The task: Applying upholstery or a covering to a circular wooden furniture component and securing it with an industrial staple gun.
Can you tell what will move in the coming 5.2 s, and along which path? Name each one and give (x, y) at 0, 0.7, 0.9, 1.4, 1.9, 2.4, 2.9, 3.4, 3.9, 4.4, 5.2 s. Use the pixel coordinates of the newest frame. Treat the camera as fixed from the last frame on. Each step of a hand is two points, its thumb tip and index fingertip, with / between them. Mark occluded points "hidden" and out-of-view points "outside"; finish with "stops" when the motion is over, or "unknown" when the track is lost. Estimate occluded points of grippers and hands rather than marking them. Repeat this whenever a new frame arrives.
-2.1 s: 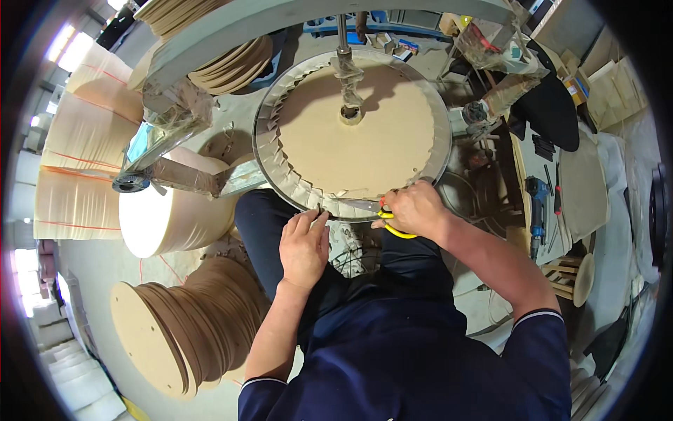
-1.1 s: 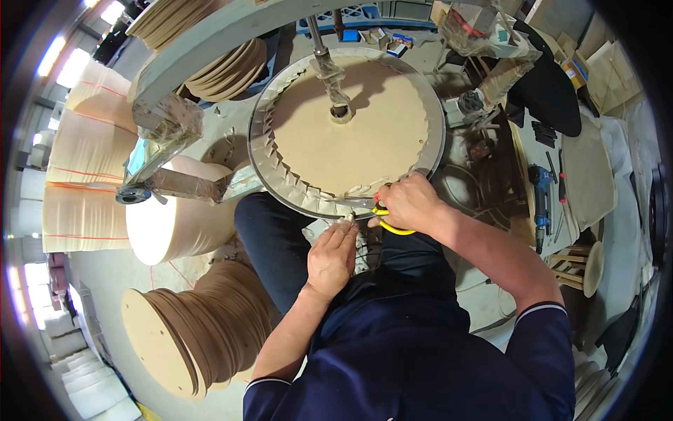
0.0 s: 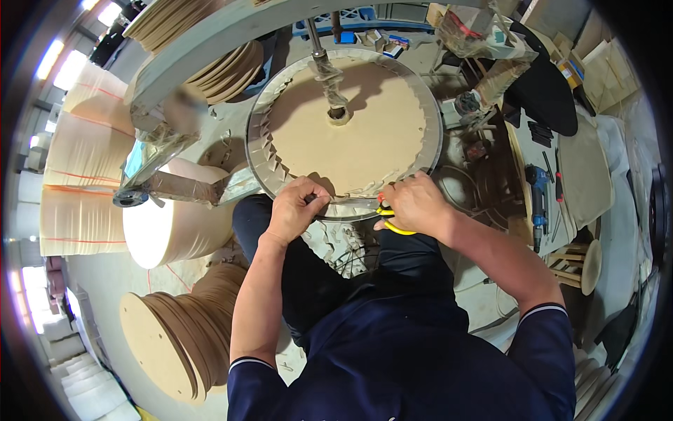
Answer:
yellow-handled scissors: (380, 205) (373, 209) (374, 207) (380, 208) (355, 207) (372, 207) (368, 205) (362, 207) (386, 204) (380, 203) (372, 206)
beige fabric strip: (329, 197) (335, 190) (331, 187) (325, 183) (319, 176) (329, 165) (333, 143) (300, 117) (330, 173) (334, 174) (341, 176)
left hand: (325, 200)/(323, 197) (327, 195)/(325, 193) (328, 188)/(328, 190) (314, 173)/(317, 173) (314, 158)/(318, 159) (333, 140)/(336, 138) (332, 98)/(337, 100) (273, 59)/(281, 56) (325, 193)/(320, 180) (328, 192)/(325, 191) (331, 185)/(329, 185)
right hand: (376, 227)/(392, 199) (371, 226)/(389, 201) (373, 229)/(390, 203) (379, 222)/(397, 199) (355, 225)/(372, 201) (370, 226)/(388, 196) (369, 226)/(386, 198) (361, 224)/(377, 204) (386, 226)/(404, 198) (379, 224)/(398, 198) (371, 221)/(387, 200)

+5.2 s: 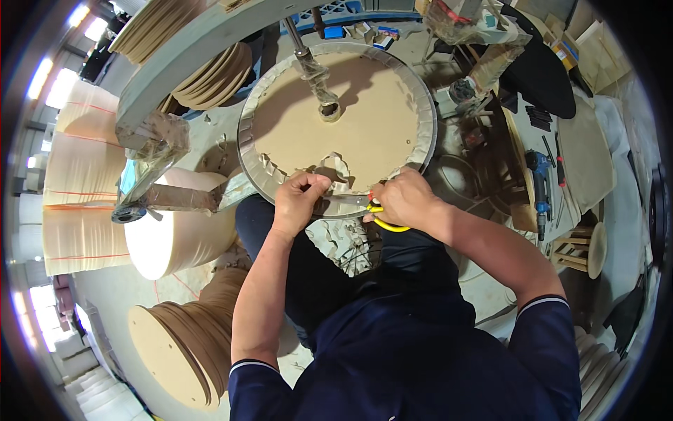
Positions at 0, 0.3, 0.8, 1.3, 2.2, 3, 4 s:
yellow-handled scissors: (370, 203) (373, 203) (365, 205) (360, 205) (337, 203) (320, 201) (324, 187)
beige fabric strip: (336, 176) (337, 174) (334, 170) (325, 155) (321, 123) (310, 94) (247, 70)
left hand: (327, 186)/(325, 185) (332, 178)/(332, 181) (327, 159)/(326, 162) (324, 134)/(324, 140) (330, 86)/(330, 90) (305, 44)/(305, 50) (167, 55)/(183, 37)
right hand: (370, 219)/(385, 197) (372, 215)/(388, 191) (364, 223)/(381, 197) (359, 226)/(376, 200) (336, 220)/(358, 199) (318, 225)/(344, 198) (314, 200)/(344, 197)

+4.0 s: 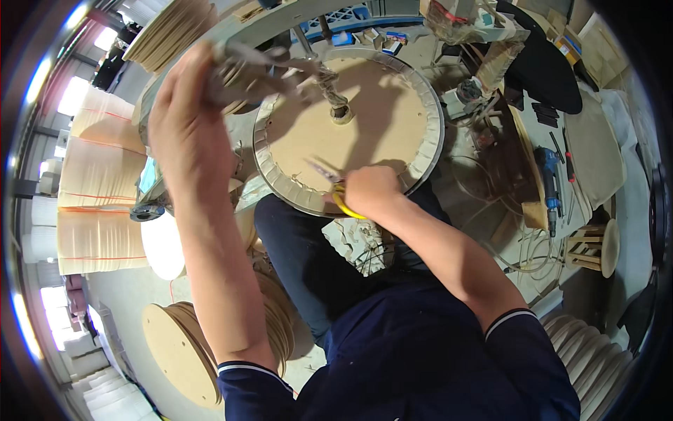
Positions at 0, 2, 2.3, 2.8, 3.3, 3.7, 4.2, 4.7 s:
yellow-handled scissors: (338, 185) (566, 222) hidden hidden hidden (568, 219) stops
black fabric disc: (547, 66) (547, 66) (547, 66) (547, 66) (522, 46) (549, 48) (589, 115) (547, 175)
left hand: (190, 59)/(204, 44) (350, 221)/(338, 190) (355, 230)/(348, 201) (360, 231)/(347, 208) (360, 241)/(344, 216) (406, 134)/(394, 107) (417, 114)/(419, 109) (453, 206)/(447, 205)
right hand: (329, 199)/(358, 196) (559, 227)/(564, 227) (575, 170)/(575, 167) (524, 82)/(535, 76) (532, 81)/(537, 86) (583, 75)/(586, 82) (643, 156)/(637, 156) (631, 196)/(628, 192)

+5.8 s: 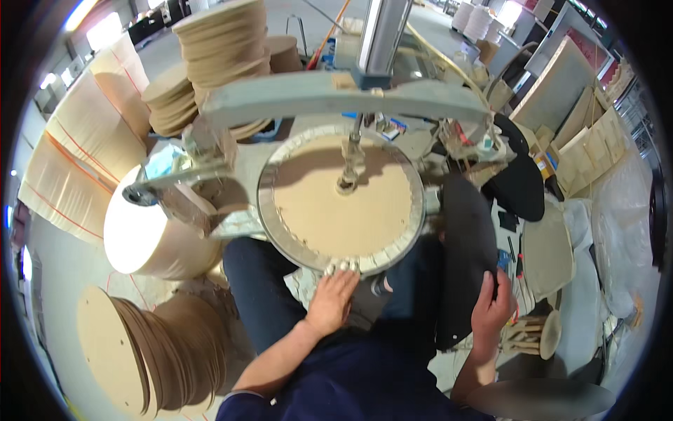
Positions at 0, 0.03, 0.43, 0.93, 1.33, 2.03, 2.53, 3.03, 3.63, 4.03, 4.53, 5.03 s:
black fabric disc: (467, 258) (465, 258) (421, 230) (369, 252) (365, 242) (368, 240) (360, 225) (341, 199) (343, 202) (345, 199) (346, 199) (340, 201)
left hand: (349, 300)/(358, 273) (350, 301)/(358, 275) (354, 291)/(346, 266) (290, 253)/(296, 248) (284, 249)/(289, 248) (301, 261)/(305, 261) (294, 258)/(295, 252) (279, 219)/(271, 222) (283, 226)/(267, 220) (259, 203)/(251, 210) (256, 204)/(250, 210) (262, 205)/(256, 210)
right hand: (490, 273)/(496, 267) (489, 269)/(495, 264) (392, 265)/(394, 259) (372, 286)/(380, 280) (439, 255)/(446, 254) (445, 249)/(446, 258) (441, 235)/(440, 240) (417, 206)/(421, 216) (418, 209)/(424, 213) (414, 200)/(417, 210) stops

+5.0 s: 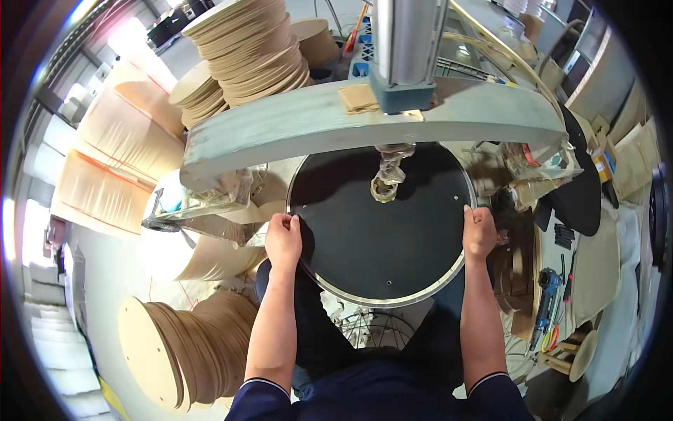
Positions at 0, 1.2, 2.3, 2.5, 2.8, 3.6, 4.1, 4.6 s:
left hand: (294, 216)/(289, 221) (293, 215)/(281, 214) (292, 216)/(282, 214) (290, 211)/(279, 209) (290, 213)/(280, 210) (297, 235)/(289, 218) (374, 304)/(385, 287) (361, 303)/(370, 290)
right hand: (467, 208)/(472, 218) (466, 206)/(480, 208) (464, 208)/(471, 210) (463, 204)/(471, 207) (464, 204)/(473, 206) (484, 206)/(479, 216) (497, 223)/(492, 229) (532, 286)/(549, 283)

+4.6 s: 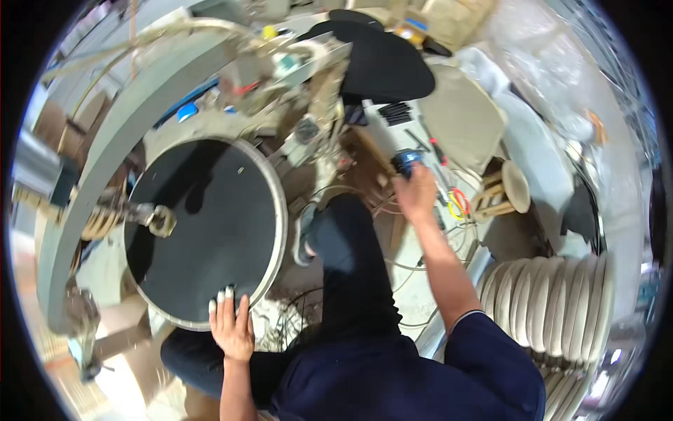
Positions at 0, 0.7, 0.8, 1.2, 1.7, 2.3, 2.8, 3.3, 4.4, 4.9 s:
blue pneumatic staple gun: (413, 177) (426, 178) (392, 201) (313, 266) (321, 260) (373, 237) (366, 254) (354, 262) (342, 275) (323, 283)
left hand: (248, 313)/(243, 297) (268, 302)/(267, 278) (267, 301)/(268, 274) (282, 290)/(278, 262) (292, 286)/(288, 256) (318, 225)/(291, 200) (205, 298)/(192, 286) (270, 301)/(247, 282) (264, 298)/(262, 284) (266, 295)/(264, 280)
right hand: (398, 178)/(414, 163) (414, 181)/(417, 182) (380, 215)/(384, 217) (304, 284)/(317, 282) (312, 275)/(321, 272) (362, 246)/(362, 245) (357, 264)/(354, 258) (342, 281)/(346, 276) (334, 299)/(343, 297) (317, 304)/(331, 307)

